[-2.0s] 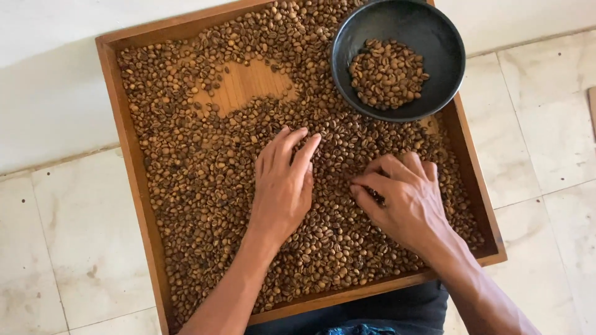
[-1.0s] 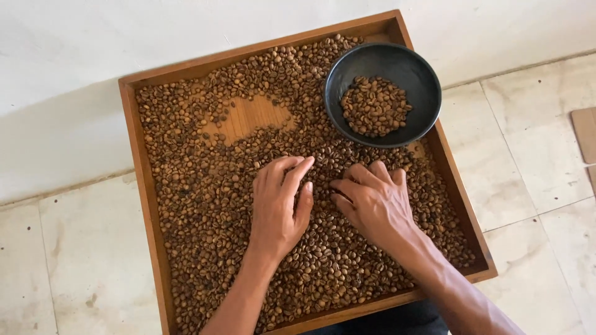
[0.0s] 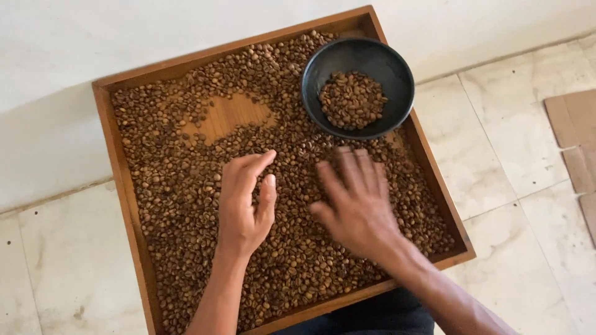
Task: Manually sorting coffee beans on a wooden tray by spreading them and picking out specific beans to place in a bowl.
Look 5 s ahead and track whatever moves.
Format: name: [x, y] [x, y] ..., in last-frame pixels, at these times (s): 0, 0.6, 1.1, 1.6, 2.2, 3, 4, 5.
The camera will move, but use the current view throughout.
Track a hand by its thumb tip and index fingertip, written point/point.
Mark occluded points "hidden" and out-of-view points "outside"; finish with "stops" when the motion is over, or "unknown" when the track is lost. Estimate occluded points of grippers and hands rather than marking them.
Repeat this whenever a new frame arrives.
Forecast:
pile of roasted coffee beans: [277, 191] [280, 180] [282, 175] [277, 175] [281, 179] [279, 183] [273, 171] [278, 172]
left hand: [273, 176]/[273, 154] [263, 168]/[262, 145] [273, 166]/[273, 145] [304, 190]/[312, 172] [304, 192]/[312, 172] [262, 154]/[274, 139] [214, 151]/[224, 134] [228, 225]/[204, 195]
right hand: [315, 203]/[323, 161] [293, 228]/[290, 187] [334, 215]/[334, 173] [333, 210]/[329, 193] [330, 216]/[325, 203] [366, 164]/[362, 155] [308, 209]/[299, 177] [334, 199]/[332, 162]

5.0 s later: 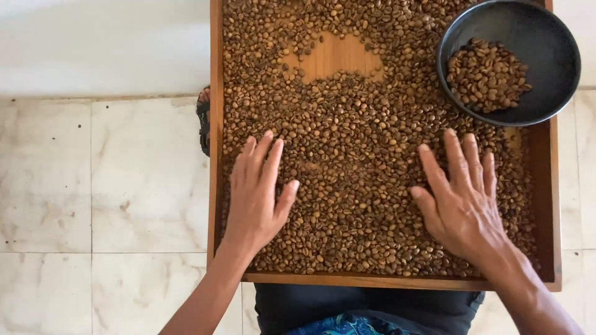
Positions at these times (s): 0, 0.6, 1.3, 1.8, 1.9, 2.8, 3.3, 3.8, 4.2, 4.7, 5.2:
pile of roasted coffee beans: [374, 140] [374, 136] [378, 168] [375, 148] [381, 149] [380, 135] [382, 146] [377, 145] [377, 131] [369, 124] [380, 152]
left hand: [296, 181]/[280, 141] [332, 185]/[332, 175] [467, 118]/[450, 117] [371, 211]/[365, 164] [371, 214]/[365, 163] [358, 148]/[364, 111] [362, 161]/[376, 130] [355, 151]/[366, 120] [331, 120]/[335, 95] [343, 131]/[352, 107] [385, 188]/[394, 165]
right hand: [419, 188]/[425, 147] [400, 176]/[403, 135] [485, 177]/[464, 142] [512, 166]/[478, 130] [509, 162]/[475, 127] [394, 174]/[402, 164] [408, 171]/[405, 165] [518, 130]/[503, 123] [404, 189]/[401, 182] [370, 202]/[368, 192] [462, 138]/[466, 129]

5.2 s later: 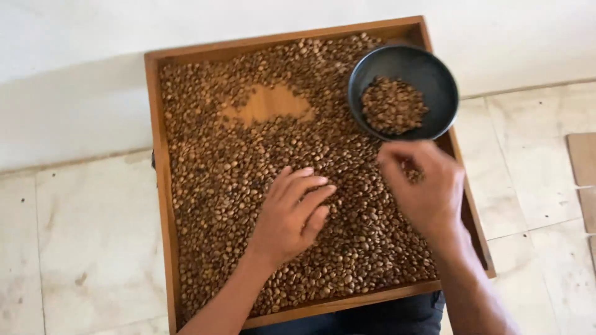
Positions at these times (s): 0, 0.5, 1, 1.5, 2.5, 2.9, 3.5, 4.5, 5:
pile of roasted coffee beans: [312, 181] [322, 181] [317, 178] [311, 176] [312, 167] [315, 167] [313, 164] [313, 165] [316, 177]
left hand: [326, 210]/[334, 189] [271, 160]/[260, 136] [275, 167]/[268, 134] [323, 208]/[322, 169] [337, 213]/[326, 176] [308, 189]/[312, 171] [262, 167]/[273, 165] [277, 159]/[260, 129] [303, 190]/[308, 160]
right hand: [382, 158]/[382, 151] [349, 177]/[365, 142] [295, 230]/[278, 203] [324, 224]/[314, 191] [347, 188]/[346, 182] [335, 207]/[338, 202] [294, 230]/[289, 190] [376, 182]/[386, 149] [345, 184]/[329, 165]

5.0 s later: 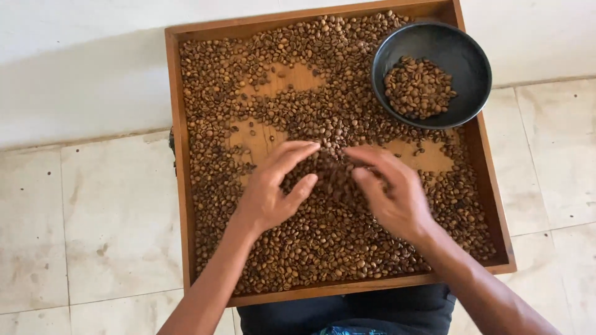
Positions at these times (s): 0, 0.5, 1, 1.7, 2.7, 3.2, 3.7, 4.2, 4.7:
pile of roasted coffee beans: [331, 160] [334, 167] [337, 156] [334, 160] [329, 158] [330, 157] [328, 151] [321, 150] [326, 154]
left hand: [316, 174]/[322, 144] [323, 122]/[334, 107] [335, 211]/[333, 180] [334, 233]/[319, 181] [344, 197]/[329, 149] [329, 170]/[317, 130] [283, 154]/[265, 120] [296, 160]/[279, 124] [267, 147]/[287, 138]
right hand: [360, 170]/[344, 150] [363, 141]/[357, 120] [345, 201]/[334, 175] [354, 218]/[343, 183] [365, 206]/[358, 175] [352, 199]/[346, 165] [321, 209]/[313, 167] [338, 197]/[331, 166] [302, 198]/[301, 193]

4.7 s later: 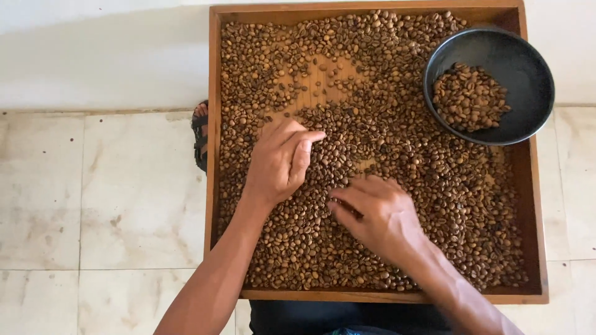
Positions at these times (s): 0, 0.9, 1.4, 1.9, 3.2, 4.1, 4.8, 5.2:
pile of roasted coffee beans: [368, 158] [370, 157] [379, 179] [373, 171] [364, 153] [371, 177] [353, 172] [349, 165]
left hand: [306, 143]/[326, 136] [309, 148]/[338, 150] [355, 171]/[382, 163] [357, 169]/[343, 132] [347, 147]/[361, 120] [363, 176]/[378, 153] [351, 155]/[372, 135] [353, 157]/[374, 135]
right hand: [332, 200]/[331, 194] [343, 205]/[336, 198] [481, 141]/[478, 127] [391, 182]/[386, 165] [360, 198]/[358, 181] [418, 175]/[412, 176] [346, 197]/[365, 152] [323, 203]/[327, 162]

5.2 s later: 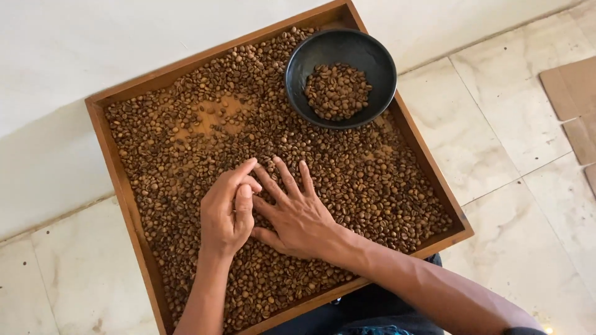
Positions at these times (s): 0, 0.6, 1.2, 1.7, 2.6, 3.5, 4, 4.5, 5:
pile of roasted coffee beans: [270, 186] [266, 184] [271, 182] [271, 182] [285, 166] [279, 167] [276, 177] stops
left hand: [243, 186]/[257, 159] [273, 191]/[288, 172] [280, 192]/[290, 174] [231, 195]/[237, 174] [271, 217]/[270, 184] [270, 233]/[277, 193] [281, 223]/[283, 192] [252, 208]/[231, 171] [280, 226]/[255, 183]
right hand: [254, 230]/[249, 191] [345, 187]/[342, 178] [339, 176]/[340, 165] [358, 177]/[361, 143] [312, 192]/[287, 182] [297, 227]/[294, 215] [307, 189]/[304, 185] [339, 167]/[336, 150] [310, 221]/[300, 184]

